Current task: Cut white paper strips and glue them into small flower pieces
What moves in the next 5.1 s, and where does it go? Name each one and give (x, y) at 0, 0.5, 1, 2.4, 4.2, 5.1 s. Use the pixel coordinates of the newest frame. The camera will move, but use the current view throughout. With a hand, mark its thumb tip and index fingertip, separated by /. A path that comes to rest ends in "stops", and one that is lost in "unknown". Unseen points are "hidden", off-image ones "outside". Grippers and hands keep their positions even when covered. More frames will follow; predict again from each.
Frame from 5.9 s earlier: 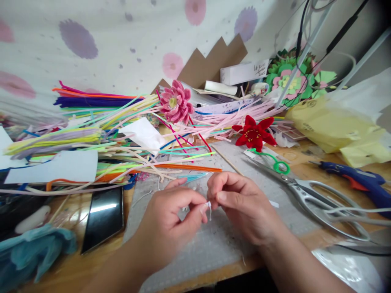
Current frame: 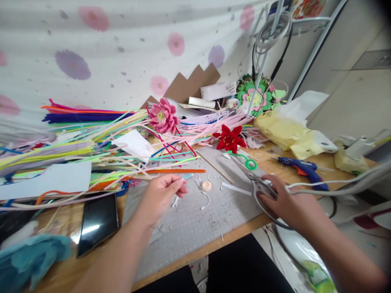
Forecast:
blue hot glue gun: (304, 168) (304, 168) (304, 168) (304, 168) (284, 146) hidden
small white paper strip: (184, 181) hidden hidden (185, 184) (179, 176) (175, 178)
left hand: (186, 180)/(187, 185) (190, 185)/(192, 191) (188, 184)/(191, 189) (189, 189)/(189, 194) (180, 177)/(179, 185) (172, 181)/(176, 186)
right hand: (260, 192)/(263, 180) (257, 188)/(258, 179) (212, 198)/(211, 198) (190, 184)/(188, 188) (274, 162)/(280, 161) unknown

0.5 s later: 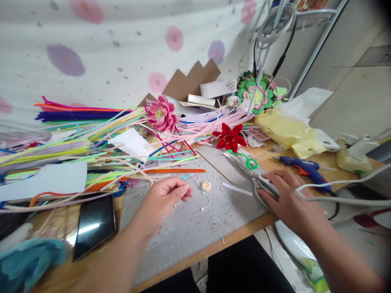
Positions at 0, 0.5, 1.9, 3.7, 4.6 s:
blue hot glue gun: (305, 168) (305, 168) (305, 168) (288, 146) hidden
small white paper strip: hidden hidden (184, 186) (178, 177) (174, 179)
left hand: (189, 186)/(191, 193) (187, 185)/(190, 191) (188, 191)/(188, 196) (179, 178)/(177, 187) (170, 182)/(174, 187)
right hand: (259, 189)/(259, 179) (213, 201)/(211, 201) (189, 185)/(187, 190) (277, 162)/(282, 161) unknown

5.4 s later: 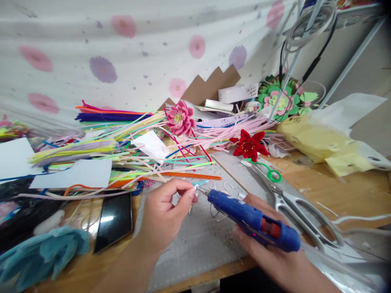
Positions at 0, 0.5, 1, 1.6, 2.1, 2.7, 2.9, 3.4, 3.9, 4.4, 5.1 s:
blue hot glue gun: (254, 221) (279, 183) (350, 177) (324, 181) stops
small white paper strip: (196, 187) (190, 183) (184, 172) (149, 164) (146, 164) (165, 167) (168, 168) (173, 171) (174, 171) (175, 173) (178, 176)
left hand: (190, 189)/(196, 195) (188, 184)/(189, 190) (184, 175)/(183, 180) (149, 164)/(148, 167) (147, 164)/(148, 168) (166, 169)/(166, 174) (166, 171)/(169, 175) (171, 173)/(174, 177) (172, 174)/(175, 178) (173, 176)/(176, 181) (175, 176)/(178, 183)
right hand: (236, 225)/(250, 235) (269, 194)/(280, 198) (340, 177)/(359, 188) (189, 209)/(186, 208) (174, 199)/(174, 202) (170, 189)/(169, 186) (172, 179)/(175, 180) (174, 175)/(178, 177) (174, 172)/(177, 177) (176, 174)/(177, 171) (180, 171)/(181, 176)

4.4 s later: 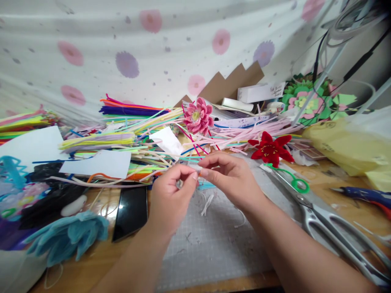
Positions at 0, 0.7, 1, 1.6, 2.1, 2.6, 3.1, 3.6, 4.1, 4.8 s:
right hand: (200, 172)/(200, 169) (205, 169)/(205, 175) (201, 175)/(203, 175) (201, 175)/(202, 175) (200, 175)/(197, 180) (199, 176)/(189, 176) (201, 173)/(191, 175) (201, 170)/(196, 174) (200, 172)/(200, 173) (197, 175)/(202, 170)

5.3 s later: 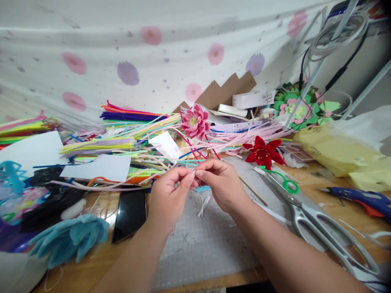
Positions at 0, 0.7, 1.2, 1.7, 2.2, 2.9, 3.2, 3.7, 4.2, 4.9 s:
blue hot glue gun: (360, 198) (360, 198) (360, 198) outside (265, 213) (258, 220) (261, 220) (260, 221) stops
small white paper strip: (194, 172) (194, 172) (199, 176) (203, 179) (198, 179) (204, 183) stops
left hand: (192, 175)/(195, 178) (194, 175)/(197, 177) (197, 175)/(197, 184) (201, 180)/(201, 191) (197, 179)/(198, 187) (200, 183)/(203, 193) (201, 183)/(204, 191) (201, 185)/(206, 188) (201, 185)/(206, 189) (200, 185)/(203, 191)
right hand: (195, 174)/(198, 174) (195, 172)/(197, 174) (333, 181)/(327, 172) (373, 201)/(372, 206) (238, 225)/(238, 218) (237, 229)/(244, 239) (237, 229)/(246, 237) (240, 233)/(252, 245) (239, 233)/(257, 248) (243, 233)/(252, 244)

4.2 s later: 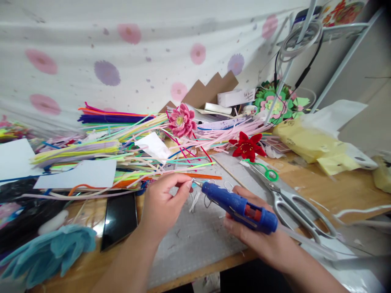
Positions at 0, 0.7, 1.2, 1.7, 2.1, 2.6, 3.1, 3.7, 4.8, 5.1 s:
blue hot glue gun: (241, 208) (242, 210) (318, 166) (328, 177) (323, 179) stops
small white paper strip: (192, 181) (190, 180) (185, 173) (193, 180) (196, 185) (198, 186) (199, 187) (196, 184) (192, 182) (196, 182)
left hand: (188, 182)/(194, 185) (187, 181)/(190, 187) (183, 173)/(184, 177) (190, 180)/(191, 185) (193, 184)/(196, 191) (194, 187)/(198, 194) (194, 189)/(201, 190) (194, 184)/(199, 193) (192, 184)/(198, 189) (193, 182)/(197, 189)
right hand: (224, 221)/(239, 232) (227, 221)/(236, 229) (301, 169)/(311, 178) (331, 174)/(341, 180) (199, 184)/(193, 183) (198, 186)/(197, 183) (200, 186)/(200, 186) (203, 187)/(196, 186) (206, 186)/(191, 184) (204, 185)/(198, 180)

